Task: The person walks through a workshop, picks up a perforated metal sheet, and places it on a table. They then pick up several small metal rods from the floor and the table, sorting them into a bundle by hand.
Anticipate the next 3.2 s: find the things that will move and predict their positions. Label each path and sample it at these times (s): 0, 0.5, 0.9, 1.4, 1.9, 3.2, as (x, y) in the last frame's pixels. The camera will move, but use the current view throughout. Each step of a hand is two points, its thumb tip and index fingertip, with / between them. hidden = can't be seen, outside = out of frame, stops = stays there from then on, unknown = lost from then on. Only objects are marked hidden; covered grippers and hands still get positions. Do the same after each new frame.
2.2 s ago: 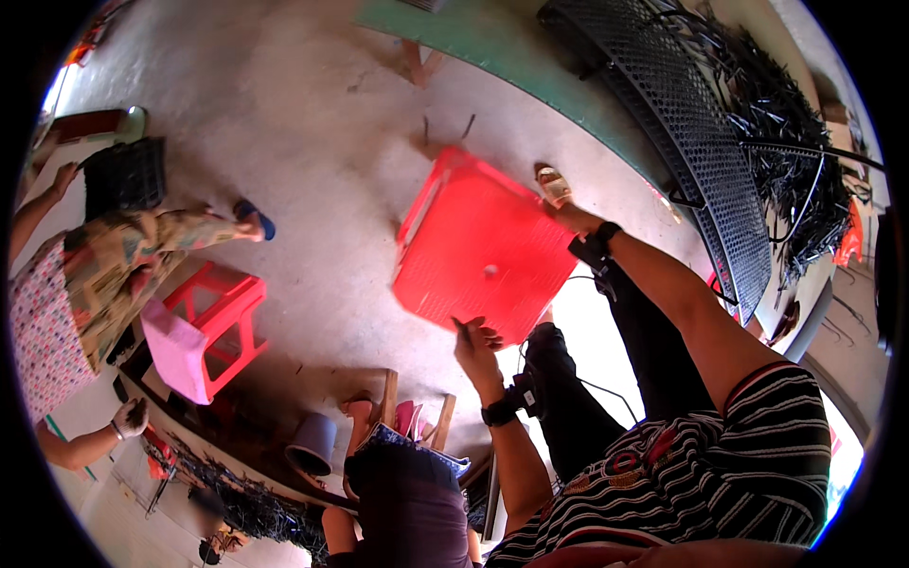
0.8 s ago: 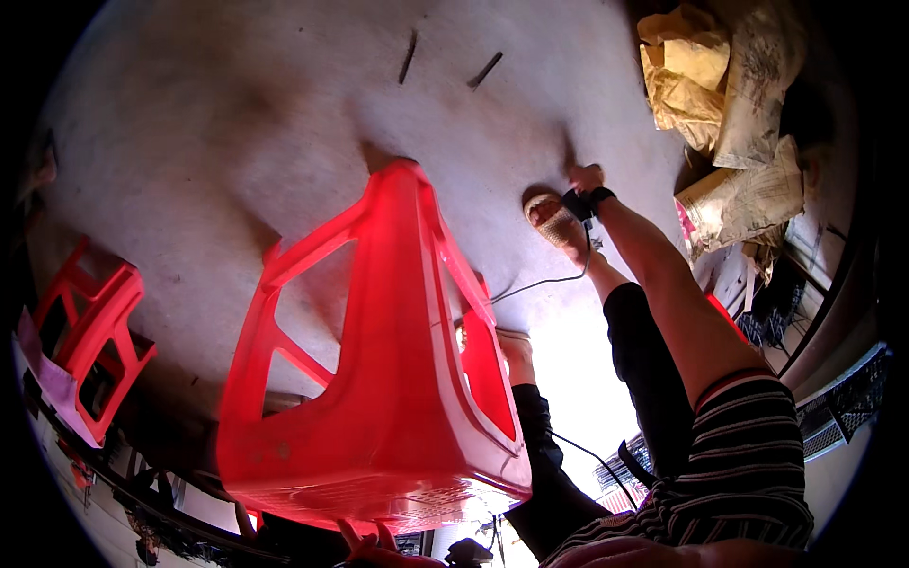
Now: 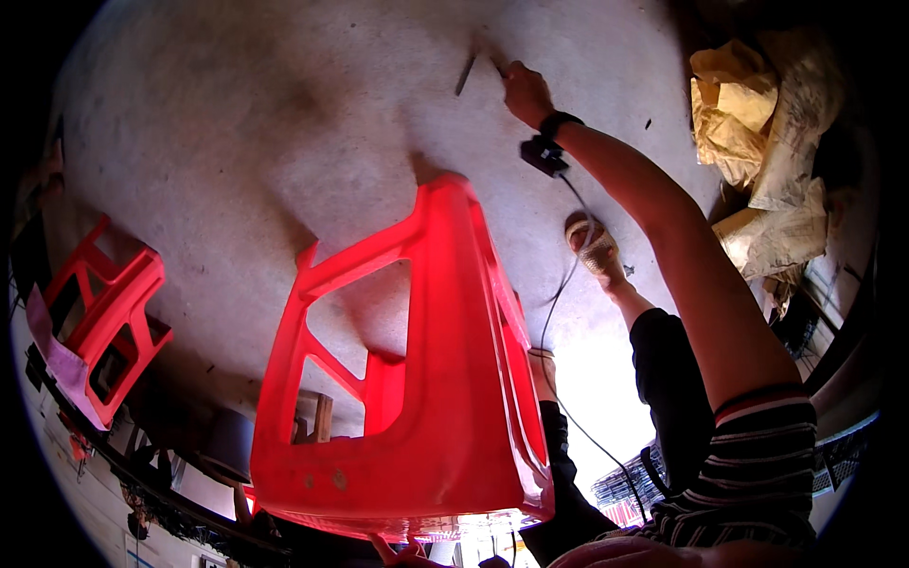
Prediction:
small bundle of black rods: (498, 68) (491, 70) (576, 243) outside hidden hidden
left hand: (379, 529)/(349, 513) (390, 532)/(353, 517) (404, 533)/(371, 519) outside unknown
right hand: (505, 79)/(509, 76) (485, 87)/(492, 86) (564, 228)/(570, 244) outside unknown

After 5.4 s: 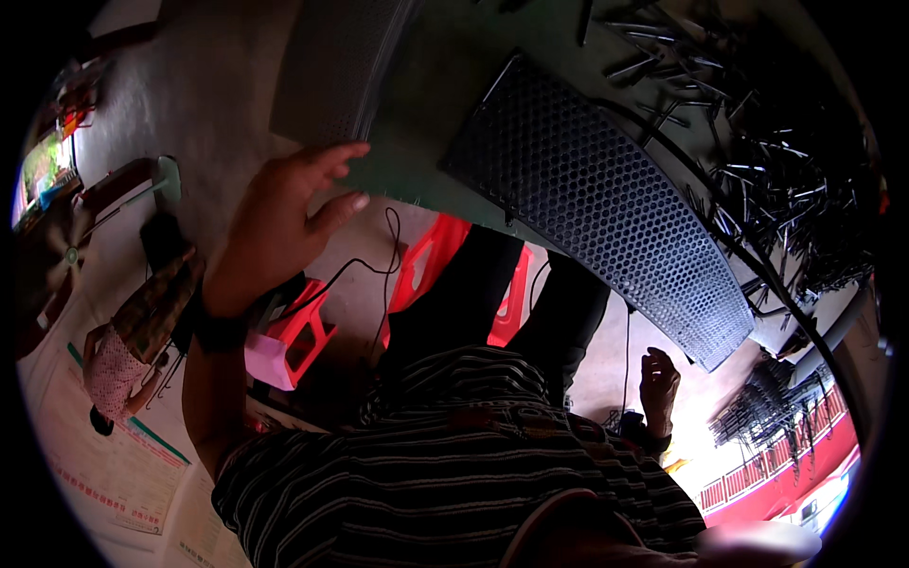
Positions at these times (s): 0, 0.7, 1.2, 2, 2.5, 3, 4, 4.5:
red plastic stool: (433, 270) (503, 247) (516, 255) (497, 241) (498, 238) (498, 244) (516, 222) (516, 222)
left hand: (354, 205)/(364, 154) (423, 245)/(427, 237) (438, 260)/(446, 251) (425, 261)/(430, 252) (422, 262)/(426, 253) (428, 265)/(431, 259) (445, 224)/(439, 202) (349, 199)/(350, 180)
right hand: (648, 357)/(651, 349) (552, 356)/(550, 356) (680, 444)/(691, 439) (606, 413)/(610, 405) (585, 326)/(591, 321) (532, 342)/(528, 342) (612, 334)/(611, 322) (673, 416)/(669, 401)

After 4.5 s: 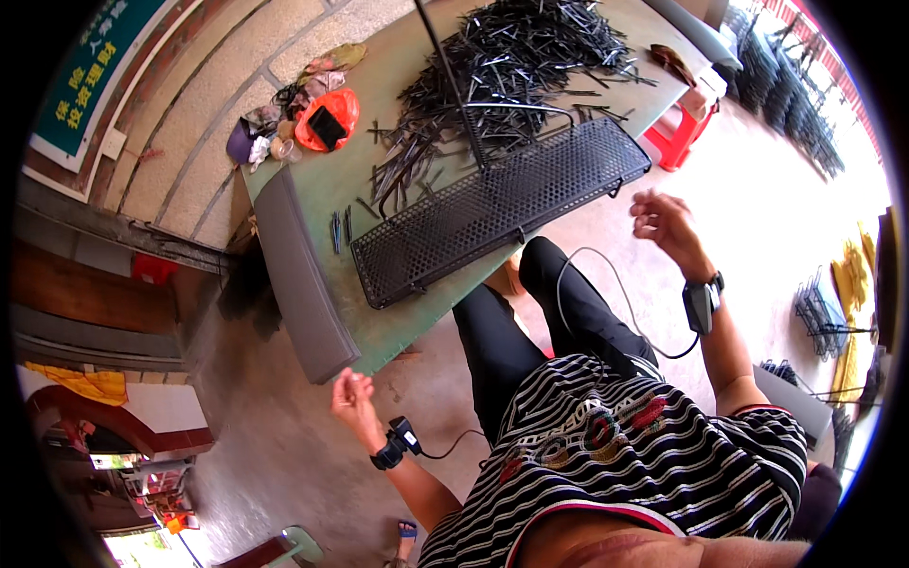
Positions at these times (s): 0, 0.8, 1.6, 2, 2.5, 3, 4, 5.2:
red plastic stool: (548, 355) hidden hidden hidden hidden hidden (541, 363) (528, 409)
black mesh rack with hooked pole: (500, 210) (507, 209) (516, 215) (515, 214) (513, 220) (516, 191) stops
few loose black rods: (596, 112) (596, 112) (588, 118) (540, 95) hidden hidden hidden hidden
left hand: (354, 374)/(351, 368) (358, 294)/(355, 292) (351, 291)/(349, 289) (352, 288)/(349, 289) (351, 292)/(349, 293) (373, 282)/(365, 282) (500, 443)/(502, 435) (526, 413)/(533, 405)
right hand: (652, 195)/(635, 202) (608, 195)/(609, 214) (620, 135)/(611, 140) (562, 92)/(548, 90) (619, 215)/(608, 212) (604, 157)/(611, 178) (645, 381)/(637, 379) (629, 295)/(631, 309)

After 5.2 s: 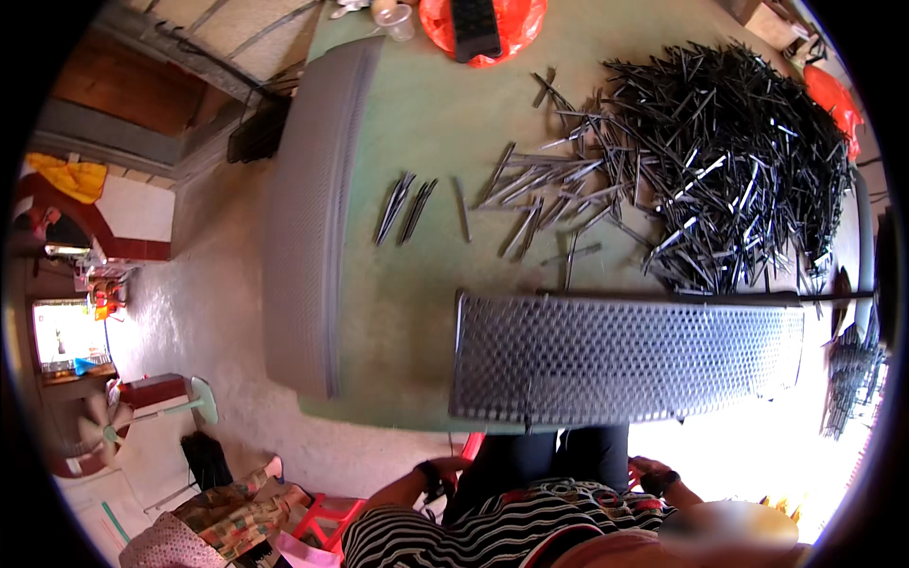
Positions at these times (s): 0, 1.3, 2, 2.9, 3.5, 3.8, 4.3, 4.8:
black mesh rack with hooked pole: (632, 358) (632, 358) (677, 338) stops
gray perforated metal sheet: (313, 213) (313, 213) (313, 213) (313, 213) (329, 219) (336, 225) (406, 304) (491, 347)
left hand: (471, 480)/(481, 471) (454, 323)/(423, 295) (479, 322)/(454, 298) (309, 339)/(291, 332) (319, 361)/(299, 352) (337, 371)/(323, 356) (299, 284)/(332, 274) (345, 261)/(362, 252)
right hand: (633, 462)/(622, 465) (734, 402)/(711, 390) (751, 362)/(732, 373) (436, 461)/(442, 455) (365, 371)/(377, 362) (378, 358)/(386, 358) (526, 470)/(534, 461) (649, 500)/(645, 499)

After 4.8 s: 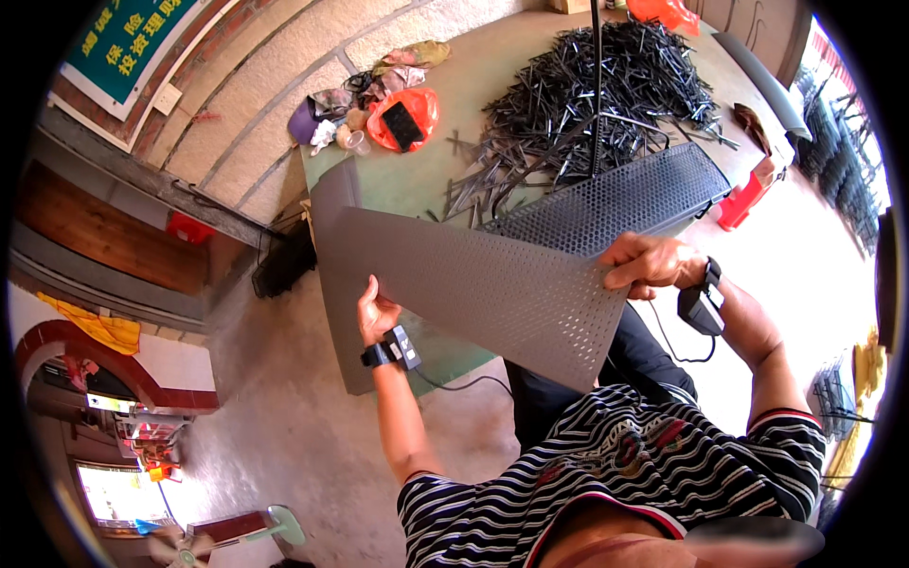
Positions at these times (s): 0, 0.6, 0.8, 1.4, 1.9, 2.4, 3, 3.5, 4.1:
black mesh rack with hooked pole: (618, 206) (618, 206) (618, 206) (592, 229) (594, 238) (596, 240) stops
gray perforated metal sheet: (476, 288) (400, 365) (357, 392) (389, 383) (440, 361) (467, 343) (488, 329) (513, 326) (524, 315)
left hand: (370, 279)/(379, 274) (313, 457)/(316, 451) (300, 473)/(303, 470) (349, 442)/(354, 435) (387, 422)/(391, 416) (415, 410)/(414, 403) (434, 412)/(432, 399) (463, 406)/(458, 393) (413, 441)/(422, 429)
right hand: (608, 282)/(615, 293) (606, 272)/(593, 291) (584, 264)/(572, 279) (587, 247)/(579, 252) (597, 256)/(590, 264) (617, 278)/(601, 292) (592, 293)/(584, 293) (616, 283)/(610, 288) (622, 283)/(615, 277)

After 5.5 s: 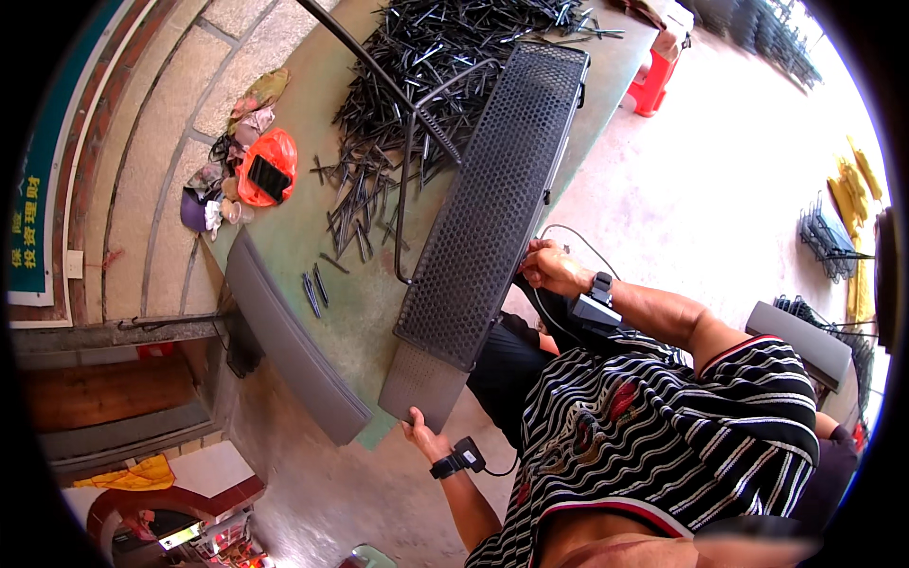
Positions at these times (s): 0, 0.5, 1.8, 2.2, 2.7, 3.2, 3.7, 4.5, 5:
black mesh rack with hooked pole: (497, 203) (498, 202) (502, 188) (503, 188) (507, 186) (512, 184) (471, 207) stops
gray perforated metal sheet: (470, 267) (474, 258) (479, 219) (481, 216) (487, 210) (499, 199) (475, 212) stops
left hand: (413, 406)/(406, 402) (407, 397)/(410, 398) (365, 369)/(360, 384) (348, 354)/(343, 369) (350, 352)/(343, 363) (367, 343)/(361, 349) (382, 328)/(384, 335) (369, 319)/(365, 319) (318, 289)/(301, 298)
right hand: (522, 264)/(521, 255) (527, 265)/(525, 257) (603, 120)/(602, 132) (622, 146)/(612, 156) (582, 184)/(574, 168) (598, 168)/(593, 155) (604, 162)/(592, 163) (639, 136)/(629, 134) (653, 151)/(643, 145)

